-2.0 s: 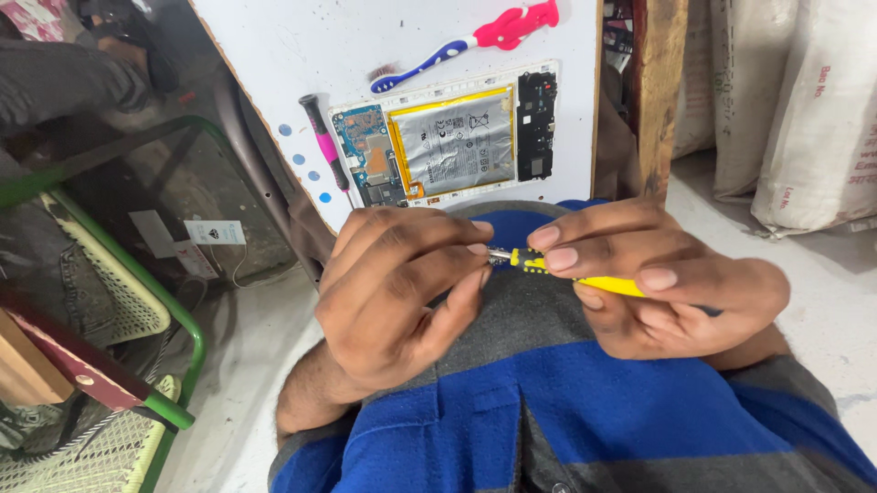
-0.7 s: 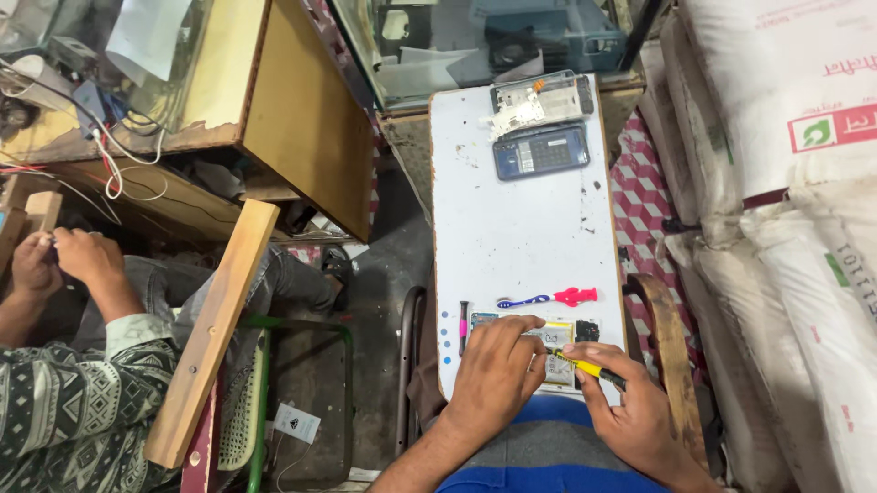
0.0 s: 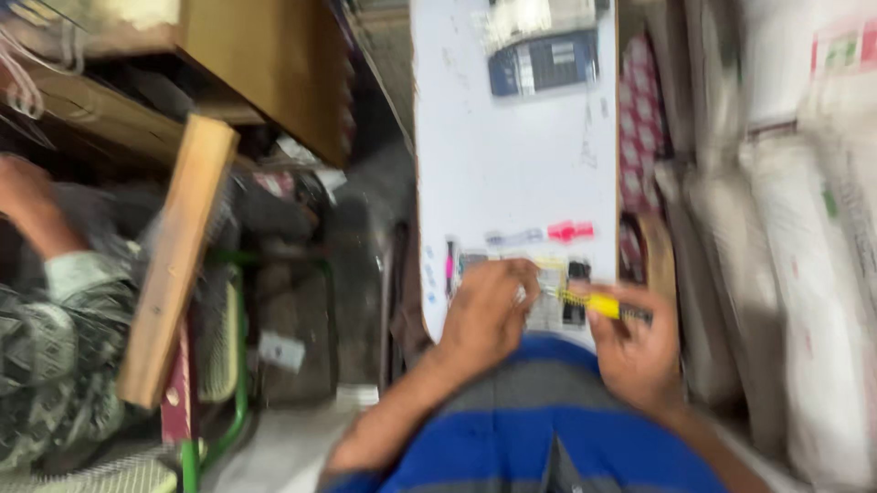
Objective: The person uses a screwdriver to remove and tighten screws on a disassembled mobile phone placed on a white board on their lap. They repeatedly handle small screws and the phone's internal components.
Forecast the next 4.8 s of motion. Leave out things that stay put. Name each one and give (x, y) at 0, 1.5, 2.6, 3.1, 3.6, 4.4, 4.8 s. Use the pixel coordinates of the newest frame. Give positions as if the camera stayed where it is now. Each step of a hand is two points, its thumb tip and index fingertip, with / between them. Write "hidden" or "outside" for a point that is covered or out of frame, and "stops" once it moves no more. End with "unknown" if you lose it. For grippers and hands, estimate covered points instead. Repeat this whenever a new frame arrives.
yellow and black screwdriver: (602, 304) (632, 331) (632, 323) (641, 314) (648, 314) (652, 304) (635, 302)
left hand: (528, 293)/(531, 281) (526, 307)/(529, 307) (534, 302)/(529, 298) (547, 304)/(542, 295) (567, 317)/(560, 280) (528, 304)/(535, 261) (524, 287)/(530, 269)
right hand: (592, 311)/(613, 282) (624, 336)/(663, 316) (621, 328)/(654, 308) (628, 320)/(661, 299) (640, 320)/(671, 294) (646, 307)/(677, 285) (630, 303)/(653, 280)

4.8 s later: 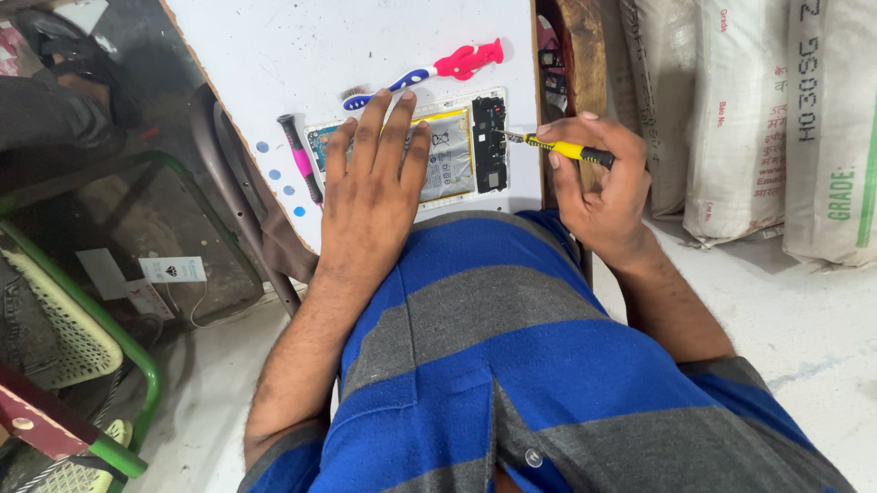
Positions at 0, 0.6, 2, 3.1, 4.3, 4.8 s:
yellow and black screwdriver: (565, 149) (555, 152) (530, 148) (541, 137) (548, 139) (558, 135)
left hand: (415, 162)/(415, 132) (413, 166)/(413, 136) (411, 168)/(411, 138) outside unknown
right hand: (557, 148)/(588, 114) (549, 152)/(578, 117) (499, 156)/(524, 126) (516, 136)/(544, 116) (521, 147)/(558, 122) (544, 137)/(563, 115)

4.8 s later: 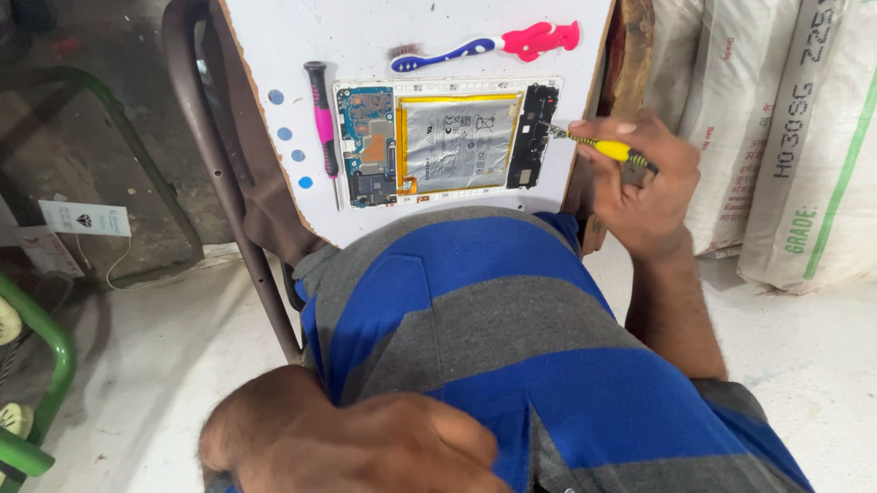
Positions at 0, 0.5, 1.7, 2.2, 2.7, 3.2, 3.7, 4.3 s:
yellow and black screwdriver: (608, 148) (594, 152) (590, 149) (582, 152) (590, 148) (571, 145) (547, 138) (551, 136)
left hand: outside (368, 337)/(353, 322) (448, 190)/(439, 86) (448, 190)/(433, 87) (445, 189)/(432, 87) (445, 187)/(432, 89) (443, 186)/(428, 92) (443, 191)/(430, 96)
right hand: (586, 146)/(629, 129) (575, 149)/(617, 132) (554, 151)/(609, 132) (557, 149)/(598, 137) (566, 147)/(617, 123) (575, 162)/(589, 141) (583, 178)/(567, 152) (593, 168)/(572, 143)

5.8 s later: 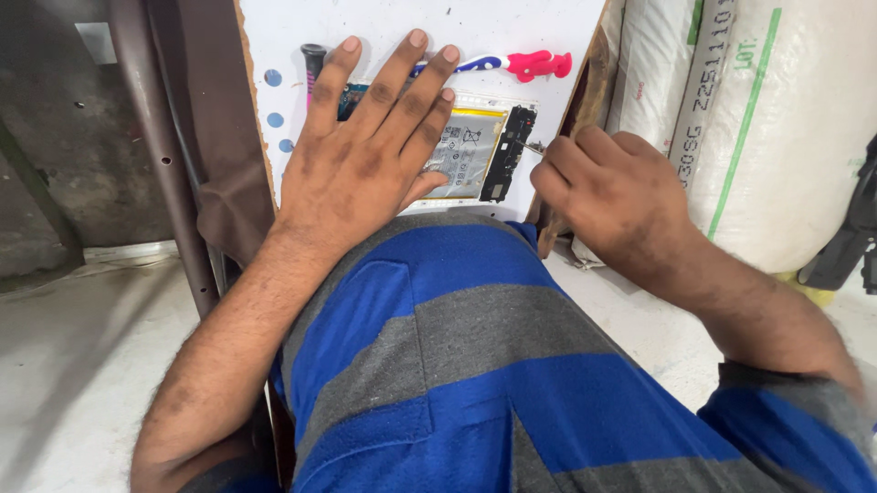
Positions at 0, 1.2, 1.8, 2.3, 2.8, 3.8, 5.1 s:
yellow and black screwdriver: (540, 151) (542, 153) (549, 154) (554, 154) (546, 154) (641, 180) (705, 37)
white rectangular board: (411, 79) (411, 79) (411, 79) (411, 79) (411, 79) (411, 79) outside
left hand: (438, 190)/(438, 99) (442, 185)/(435, 98) (441, 182)/(437, 97) (442, 183)/(437, 99) (437, 187)/(432, 99) (438, 209)/(435, 104) outside
right hand: (562, 189)/(561, 180) (561, 181)/(556, 167) (550, 169)/(575, 172) (561, 176)/(563, 170) (541, 169)/(568, 165) (658, 167)/(653, 142) (697, 6)/(693, 7)

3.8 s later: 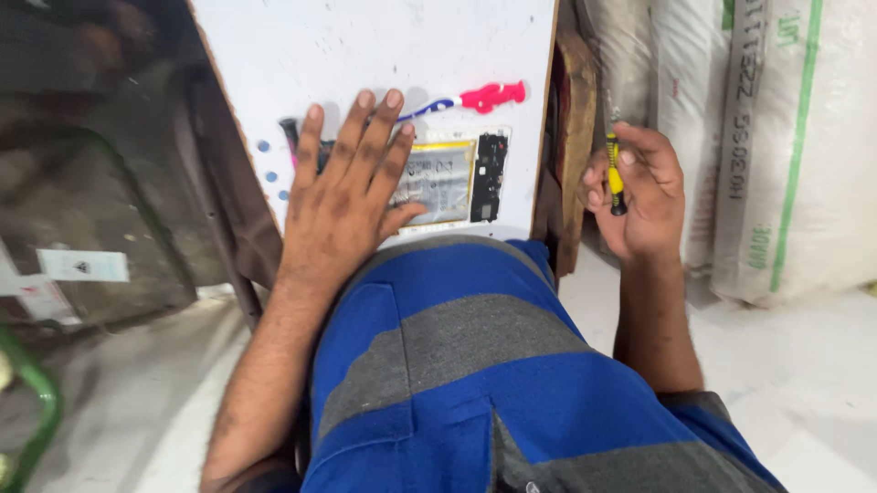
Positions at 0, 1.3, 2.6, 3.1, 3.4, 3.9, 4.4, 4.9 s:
yellow and black screwdriver: (614, 175) (675, 36) (673, 59) (624, 53) (615, 57) (599, 20) (613, 7) outside
white rectangular board: (391, 89) outside outside outside outside outside outside outside
left hand: (425, 219)/(407, 129) (384, 3)/outside outside outside outside outside outside outside
right hand: (628, 161)/(620, 139) (661, 10)/(658, 12) outside (642, 12)/(612, 22) (622, 12)/(585, 14) outside outside outside

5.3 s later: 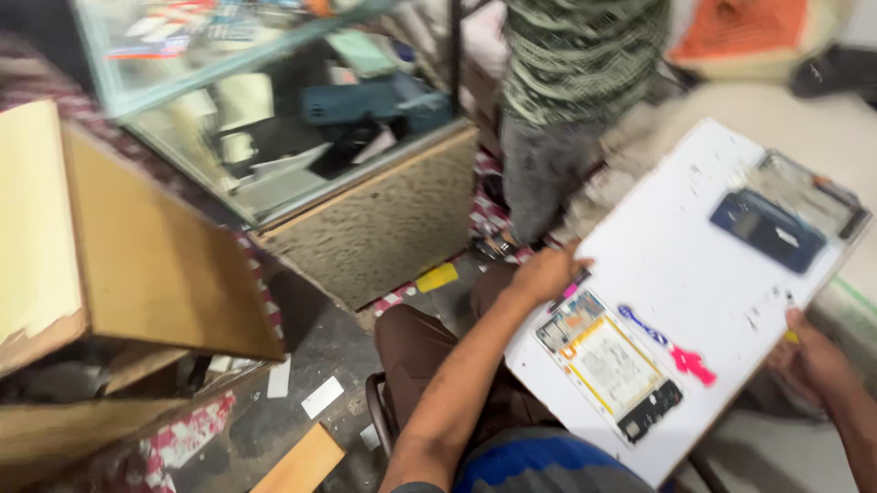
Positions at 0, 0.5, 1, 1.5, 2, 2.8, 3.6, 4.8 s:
yellow and black screwdriver: (791, 337) (797, 310) (806, 305) (820, 296) (823, 293) (823, 297) (746, 300) (628, 303)
white rectangular board: (685, 288) (688, 265) (692, 259) (702, 252) (704, 254) (689, 261) (627, 298) (534, 329)
left hand: (595, 261)/(581, 236) (596, 259)/(580, 234) (599, 257)/(581, 234) (604, 249)/(586, 228) (604, 250)/(586, 228) (594, 260)/(575, 238) (539, 302)/(522, 287) (457, 372)/(438, 354)
right hand: (793, 306)/(762, 306) (796, 283)/(764, 284) (803, 277)/(772, 275) (815, 269)/(786, 267) (818, 265)/(789, 262) (803, 268)/(774, 269) (725, 272)/(704, 276) (608, 282)/(610, 299)

